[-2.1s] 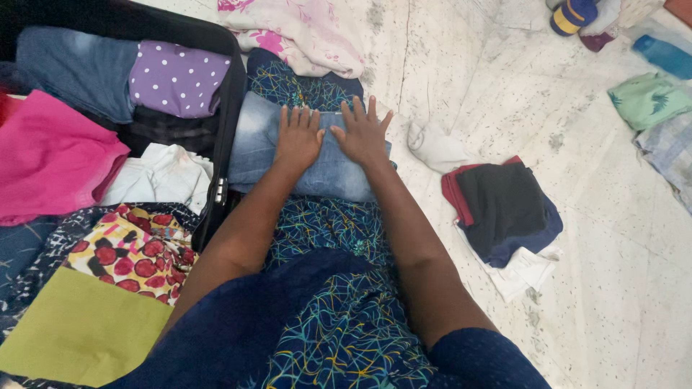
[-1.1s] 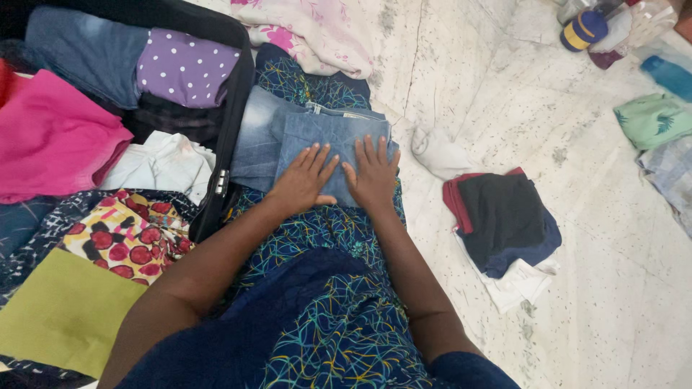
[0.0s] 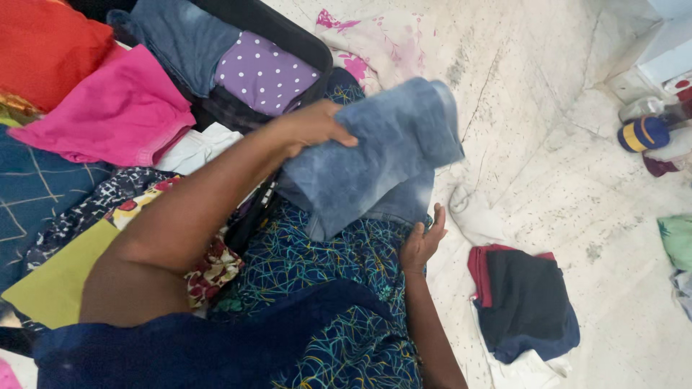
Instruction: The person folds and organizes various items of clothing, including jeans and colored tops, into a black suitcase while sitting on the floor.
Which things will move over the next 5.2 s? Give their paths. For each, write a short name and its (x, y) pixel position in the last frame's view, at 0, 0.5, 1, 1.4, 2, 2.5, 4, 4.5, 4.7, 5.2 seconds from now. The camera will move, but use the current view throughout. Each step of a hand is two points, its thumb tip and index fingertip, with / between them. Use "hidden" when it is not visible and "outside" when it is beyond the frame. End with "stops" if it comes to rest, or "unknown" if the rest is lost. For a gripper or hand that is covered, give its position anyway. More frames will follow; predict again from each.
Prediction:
light blue folded jeans: (373, 153) (110, 9) (177, 11) (183, 19) (187, 20) (162, 21) (163, 5) (180, 21) (177, 31) (177, 31)
left hand: (353, 143)/(361, 131) (162, 6)/outside (186, 46)/(190, 33) (183, 57)/(203, 42) (171, 24)/(169, 22) (134, 33)/(151, 20) (208, 30)/outside (217, 23)/(203, 7) (214, 38)/(189, 1) (213, 52)/(187, 22)
right hand: (420, 222)/(441, 206) (414, 218)/(434, 202) (415, 216)/(430, 200) stops

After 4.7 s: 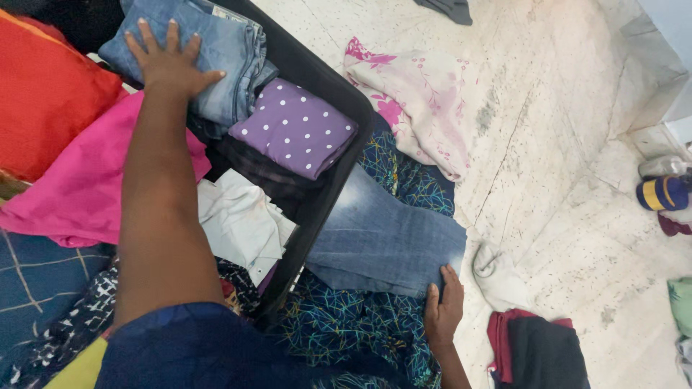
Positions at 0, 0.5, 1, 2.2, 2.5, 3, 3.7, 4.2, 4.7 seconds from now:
darker blue faded jeans: (386, 242) (386, 242) (386, 242) (386, 242) (386, 242) (638, 355) (374, 271) (373, 265) (403, 263)
left hand: (222, 72)/(198, 31) (220, 86)/(195, 51) (226, 122)/(204, 101) (354, 264)/(351, 223) (353, 264)/(352, 223) (360, 237)/(352, 209) (300, 189)/(340, 202) (306, 194)/(351, 206) (388, 244)/(380, 224)
right hand: (435, 285)/(445, 268) (432, 286)/(443, 270) (417, 282)/(432, 267) (451, 273)/(449, 261) (444, 272)/(447, 261) (655, 340)/(670, 315) (309, 293)/(320, 254) (388, 249)/(388, 227) (406, 247)/(382, 228)

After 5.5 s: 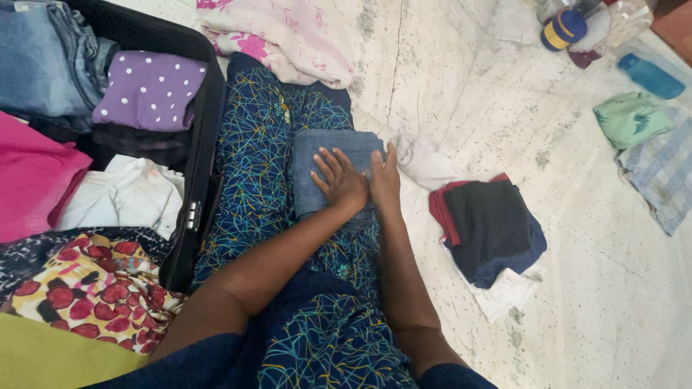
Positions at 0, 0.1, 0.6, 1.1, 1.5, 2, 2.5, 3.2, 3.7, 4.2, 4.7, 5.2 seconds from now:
darker blue faded jeans: (335, 173) (334, 173) (330, 176) (331, 178) (331, 182) (328, 183) (320, 177) (318, 167) (304, 164) (153, 33) (137, 111) (147, 129)
left hand: (365, 173)/(332, 149) (364, 170)/(331, 149) (331, 147)/(317, 123) (324, 138)/(310, 123) (314, 127)/(307, 129) (313, 131)/(289, 133) (311, 152)/(281, 148) (308, 169)/(306, 165) (287, 182)/(271, 158) (100, 56)/(74, 21) (96, 104)/(87, 86) (105, 124)/(111, 114)
right hand: (382, 151)/(385, 142) (367, 153)/(384, 135) (330, 155)/(342, 135) (327, 147)/(338, 126) (325, 138)/(342, 123) (328, 131)/(342, 126) (327, 143)/(340, 127) (324, 163)/(337, 140) (371, 172)/(373, 154) (368, 167)/(368, 152) (358, 168)/(355, 156) (350, 168)/(350, 157)

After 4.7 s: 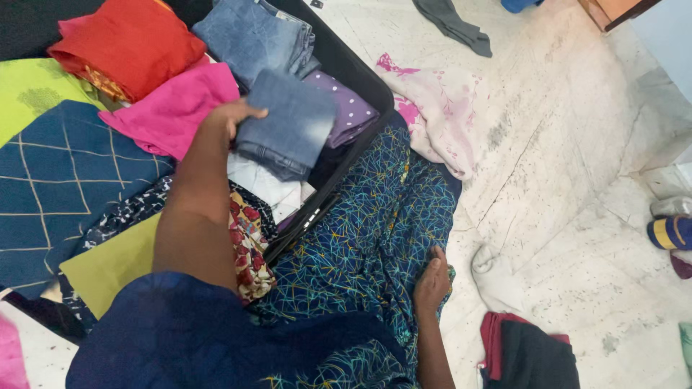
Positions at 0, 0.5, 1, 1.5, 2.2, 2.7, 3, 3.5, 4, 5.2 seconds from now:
darker blue faded jeans: (284, 123) (274, 132) (291, 140) (337, 139) (344, 149) (323, 168) (318, 174) (309, 161) (319, 159) (330, 171)
left hand: (270, 109)/(268, 93) (260, 122)/(265, 115) (261, 123)/(248, 110) (310, 147)/(295, 109) (305, 147)/(290, 111) (303, 165)/(294, 135) (302, 188)/(301, 146) (299, 162)/(305, 132) (302, 160)/(306, 131) (308, 169)/(307, 149)
right hand: (438, 261)/(438, 249) (430, 258)/(432, 247) (424, 257)/(429, 248) (425, 260)/(429, 249) (374, 213)/(385, 201) (368, 222)/(380, 203) (373, 217)/(378, 204) (372, 218)/(378, 209) stops

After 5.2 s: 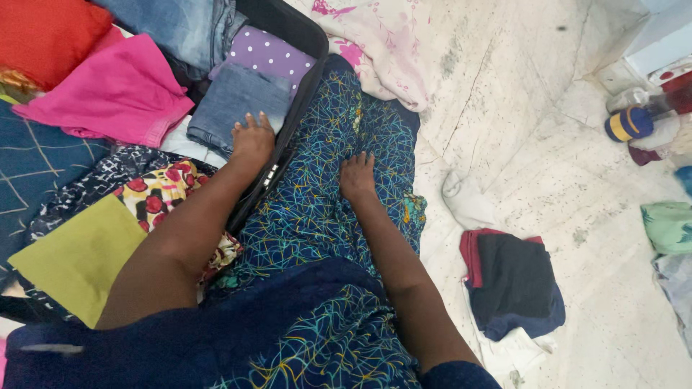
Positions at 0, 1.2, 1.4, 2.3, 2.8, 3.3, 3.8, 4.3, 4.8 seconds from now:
darker blue faded jeans: (240, 110) (201, 113) (194, 115) (196, 144) stops
bright pink folded garment: (114, 95) (114, 95) (114, 95) (139, 99) (175, 49) (252, 103) (257, 107) (246, 102) (249, 106)
left hand: (264, 133)/(259, 111) (272, 111)/(254, 78) (272, 111)/(255, 78) (129, 98)/(114, 94) (163, 27)/(146, 23) (233, 98)/(232, 86) (232, 97)/(220, 93) (282, 117)/(272, 84) (265, 100)/(248, 71)

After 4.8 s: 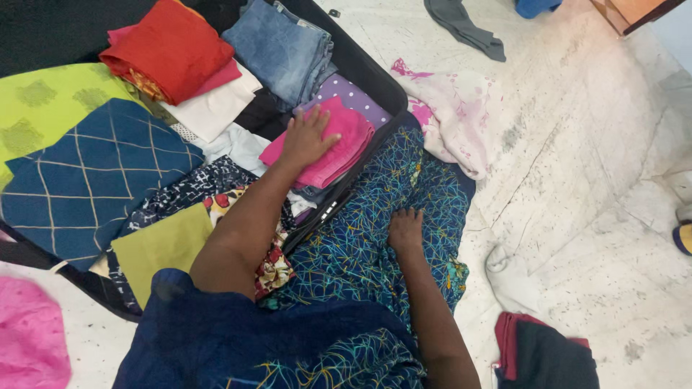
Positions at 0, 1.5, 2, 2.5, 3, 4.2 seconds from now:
red-orange folded clothes: (170, 52) (204, 29) (272, 97) (260, 104) (262, 108) (255, 107)
left hand: (337, 140)/(328, 113) (233, 65)/(214, 42) (269, 127)/(287, 110) (252, 128)/(270, 115) (256, 137)/(268, 126) (286, 120)/(286, 101)

